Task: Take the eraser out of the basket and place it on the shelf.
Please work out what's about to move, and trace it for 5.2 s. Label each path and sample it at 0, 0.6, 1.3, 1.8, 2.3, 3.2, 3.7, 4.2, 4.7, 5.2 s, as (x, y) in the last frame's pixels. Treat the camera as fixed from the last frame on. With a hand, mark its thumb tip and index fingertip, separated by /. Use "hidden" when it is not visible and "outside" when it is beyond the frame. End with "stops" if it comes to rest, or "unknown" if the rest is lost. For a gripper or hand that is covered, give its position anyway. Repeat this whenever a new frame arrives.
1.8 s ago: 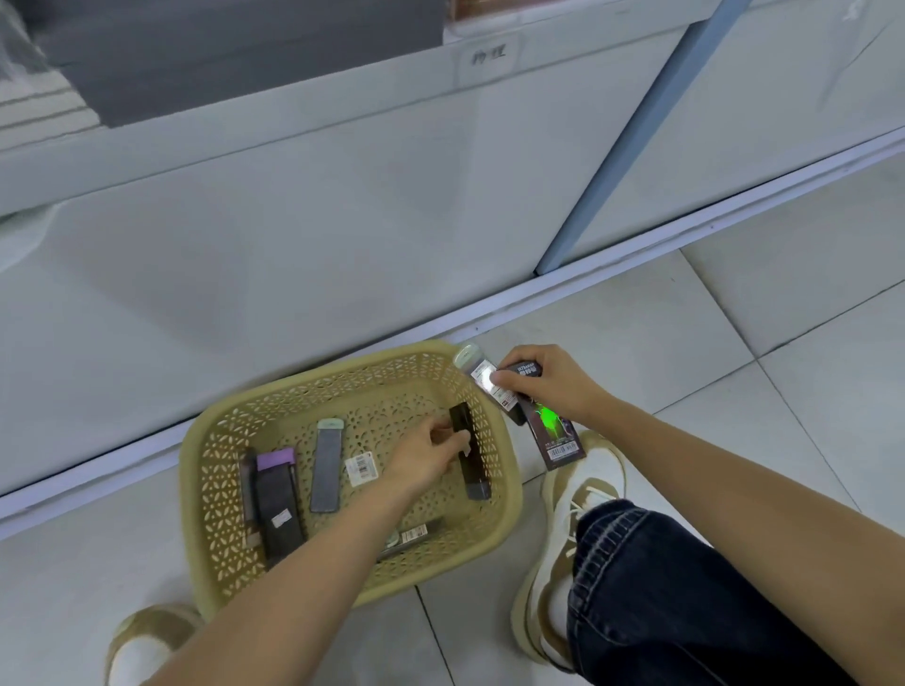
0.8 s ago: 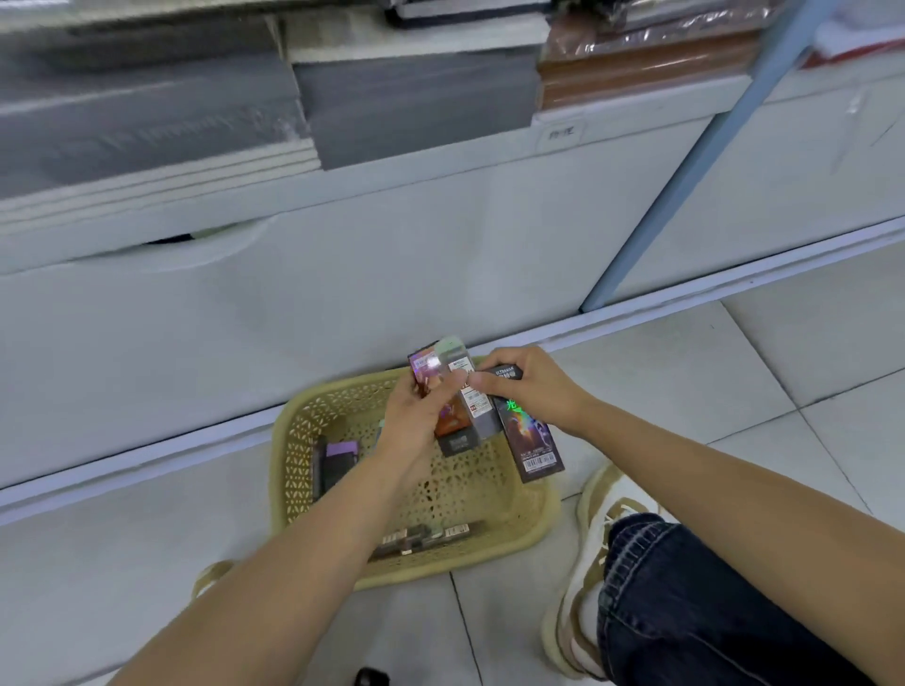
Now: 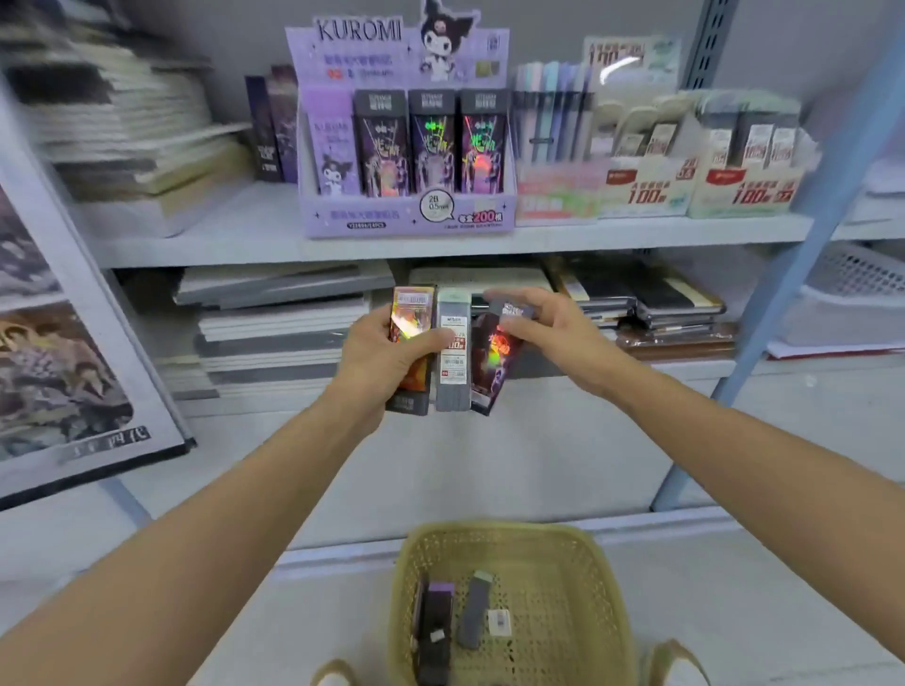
dark red holographic lead case: (496, 354) (447, 98) (434, 137) (435, 128) stops
orange holographic lead case: (412, 349) (294, 196) (314, 205) (400, 206) (587, 185) (621, 203) (535, 195) (510, 89) (487, 136) (485, 137)
green-capped lead tube: (452, 349) (350, 179) (369, 196) (455, 200) (771, 65) hidden hidden hidden hidden hidden
left hand: (451, 335)/(437, 319) (338, 157)/(321, 154) (358, 178)/(344, 170) (444, 175)/(430, 158) (591, 149)/(606, 148) (614, 229)/(611, 184) (526, 171)/(510, 157) (429, 253)/(430, 175) (422, 261)/(427, 184) (422, 262)/(422, 177)
right hand: (501, 320)/(484, 298) (461, 62)/(446, 42) (433, 116)/(423, 92) (437, 144)/(422, 115) (821, 6)/outside (683, 88)/(673, 50) (547, 123)/(530, 88) (541, 46)/(543, 26) (494, 92)/(489, 78) (494, 135)/(495, 76)

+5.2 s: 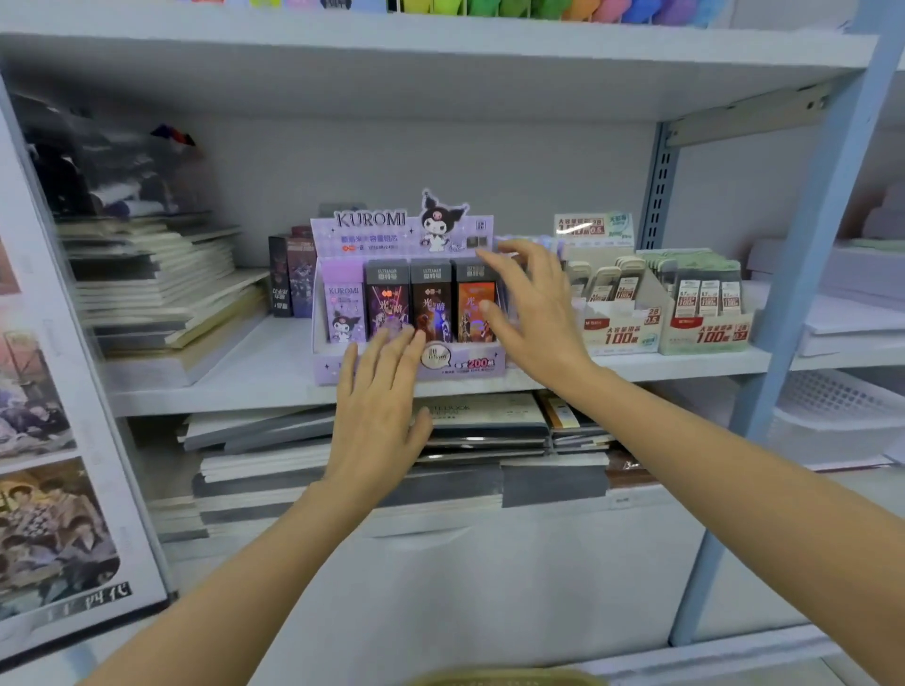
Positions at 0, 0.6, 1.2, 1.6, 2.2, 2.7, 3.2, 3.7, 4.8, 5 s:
green-capped lead tube: hidden outside outside outside outside outside outside outside (716, 294) (758, 264)
green-capped lead tube: hidden hidden hidden hidden outside outside outside outside (720, 291) (763, 262)
white-capped lead tube: hidden outside outside outside outside outside outside (539, 674) (795, 285) (841, 254)
left hand: (422, 405)/(422, 334) outside outside outside outside outside outside outside (655, 355)/(669, 304) (659, 353)/(691, 291)
right hand: (484, 299)/(483, 254) outside outside outside outside outside (504, 678)/outside (505, 663)/(513, 667) (749, 266)/(747, 254) (794, 234)/(796, 221)

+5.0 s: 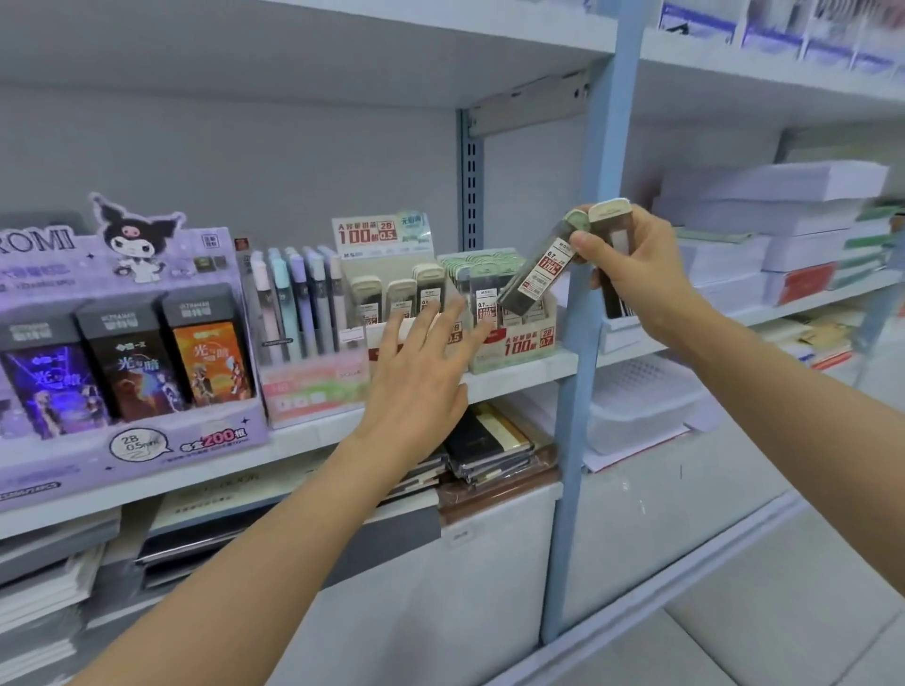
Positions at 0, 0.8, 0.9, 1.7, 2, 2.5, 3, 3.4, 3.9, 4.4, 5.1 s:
green-capped lead tube: (543, 269) (522, 286) (516, 296) hidden hidden hidden hidden hidden hidden hidden hidden
green-capped lead tube: (549, 266) (527, 284) (519, 290) hidden hidden hidden hidden hidden hidden hidden hidden
white-capped lead tube: (614, 255) (560, 255) (548, 266) (434, 284) (414, 289) (438, 254) (403, 279) (393, 295) hidden hidden hidden
left hand: (465, 376)/(485, 304) (470, 370)/(484, 301) (474, 369)/(484, 300) (420, 327)/(435, 323) (410, 334)/(418, 314) (367, 378)/(372, 300) (364, 385)/(380, 315) (366, 388)/(383, 316) outside outside outside
right hand: (571, 234)/(572, 220) (527, 262)/(511, 253) (518, 273)/(506, 263) (450, 231)/(425, 219) (420, 234)/(426, 242) (464, 217)/(450, 207) (417, 249)/(408, 234) (406, 281)/(399, 263) (347, 649)/(342, 653) outside outside

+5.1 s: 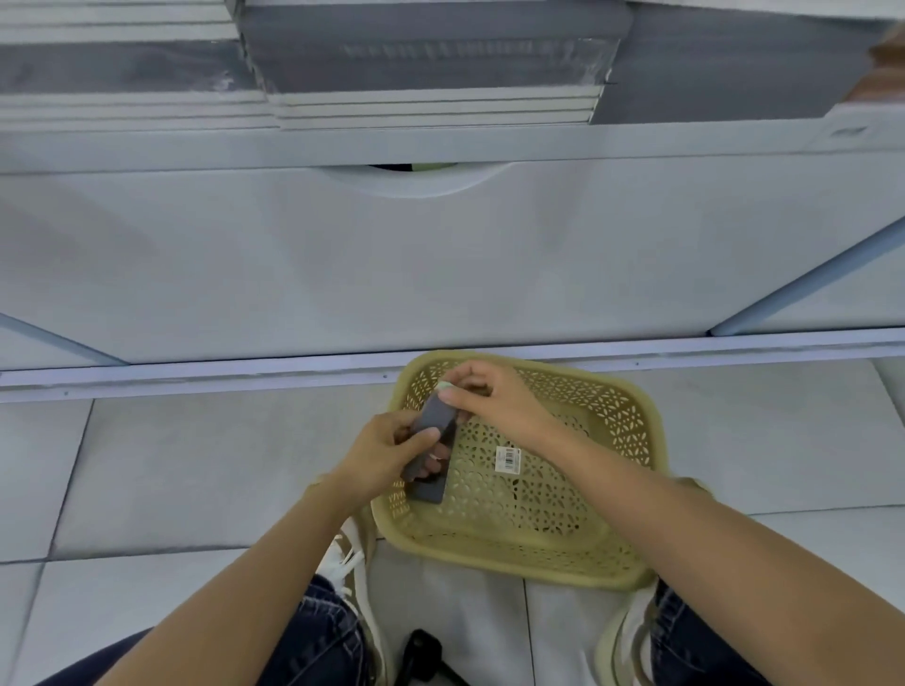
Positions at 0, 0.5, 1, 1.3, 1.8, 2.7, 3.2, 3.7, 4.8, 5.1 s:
green-capped lead tube: (430, 424) (374, 414) (386, 401) (402, 403) (422, 410) (370, 407) (369, 407) (370, 403) hidden hidden
white-capped lead tube: (418, 447) (418, 454) (460, 430) (451, 431) (471, 415) (383, 407) (382, 407) (383, 401) outside hidden
dark purple holographic lead case: (430, 478) (430, 478) (430, 478) (430, 478) (430, 478) (438, 478) (471, 426) (493, 436) (368, 467) hidden
left hand: (436, 431)/(440, 430) (383, 420)/(387, 429) (394, 401)/(397, 414) (427, 428)/(418, 416) (422, 421)/(428, 411) (386, 418)/(392, 413) (387, 417)/(393, 414) (395, 415)/(395, 416) (166, 185)/(142, 110) unknown
right hand: (442, 387)/(441, 383) (412, 434)/(420, 425) (459, 426)/(445, 422) (450, 434)/(444, 420) (484, 401)/(475, 401) (419, 471)/(441, 428) (434, 423)/(452, 418) (443, 425)/(447, 408) (403, 331)/(374, 256) unknown

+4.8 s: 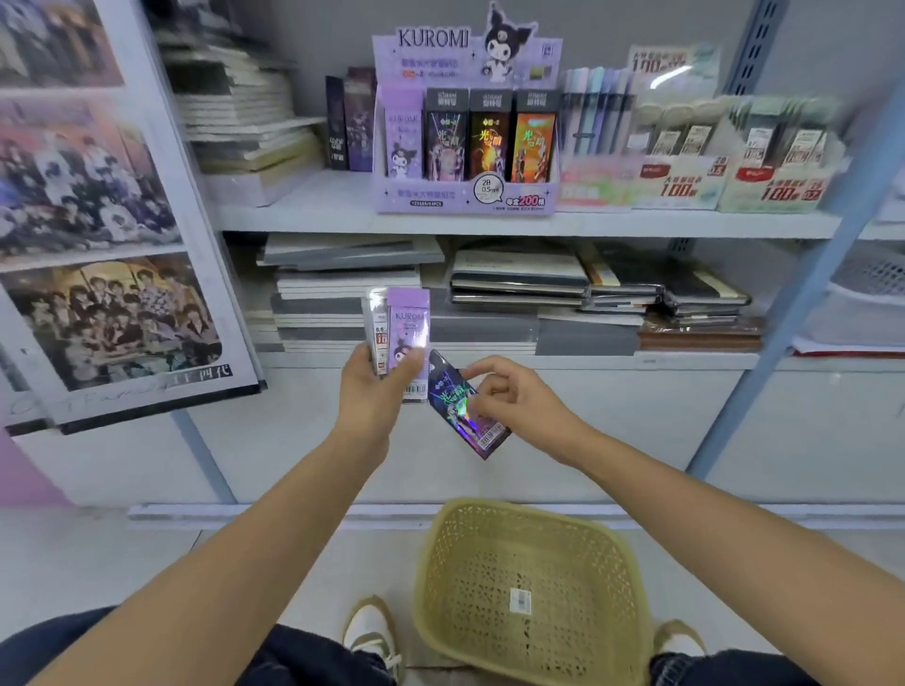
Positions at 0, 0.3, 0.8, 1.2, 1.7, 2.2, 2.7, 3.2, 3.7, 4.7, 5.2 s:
green-capped lead tube: hidden hidden hidden hidden hidden (301, 133) (306, 133) (312, 139) (465, 130) (597, 120) (642, 120)
white-capped lead tube: (378, 334) (355, 216) (295, 104) (292, 124) (311, 130) (320, 144) (338, 145) (348, 149) (522, 120) (692, 110) (701, 122)
dark purple holographic lead case: (465, 406) (468, 297) (434, 91) (408, 125) (404, 137) (446, 133) stops
lilac Kuromi case: (409, 342) (387, 218) (328, 105) (320, 125) (341, 137) (411, 80) (414, 122) (402, 135) stops
left hand: (420, 357)/(409, 343) (402, 242)/(393, 229) (346, 133)/(339, 118) (340, 151)/(334, 136) (355, 156)/(348, 147) (321, 147)/(334, 143) (334, 150)/(336, 144) (343, 156)/(340, 143) (474, 136)/(489, 135) (603, 133)/(609, 121) (648, 130)/(640, 114)
right hand: (466, 401)/(460, 378) (457, 264)/(449, 238) (451, 65)/(460, 36) (407, 98)/(415, 77) (402, 90)/(402, 67) (431, 47)/(429, 30) (418, 92)/(412, 74) (404, 114)/(405, 91) (532, 75)/(515, 64) (708, 77)/(693, 70) (693, 92)/(684, 73)

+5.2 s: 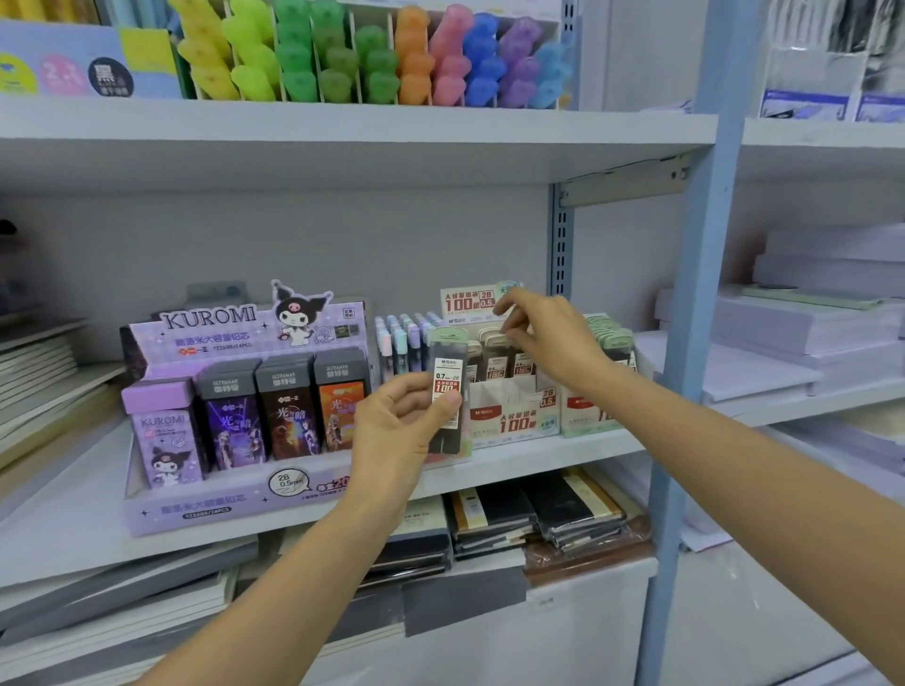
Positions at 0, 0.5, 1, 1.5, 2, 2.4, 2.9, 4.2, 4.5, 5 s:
green-capped lead tube: (447, 393) (555, 362) (674, 328) (642, 357) stops
left hand: (458, 396)/(447, 377) (551, 376)/(544, 360) (586, 432)/(594, 364) (581, 431)/(592, 363) (478, 453)/(483, 407) (255, 526)/(243, 473) (202, 409)/(180, 362) (341, 430)/(328, 359) (374, 472)/(349, 395) (375, 478)/(363, 441)
right hand: (505, 329)/(493, 311) (555, 321)/(537, 316) (684, 288)/(667, 287) (640, 327)/(619, 327) (533, 356)/(519, 321) (320, 488)/(309, 458) (249, 396)/(248, 331) (392, 334)/(397, 295) (411, 362)/(407, 325) (421, 409)/(415, 396)

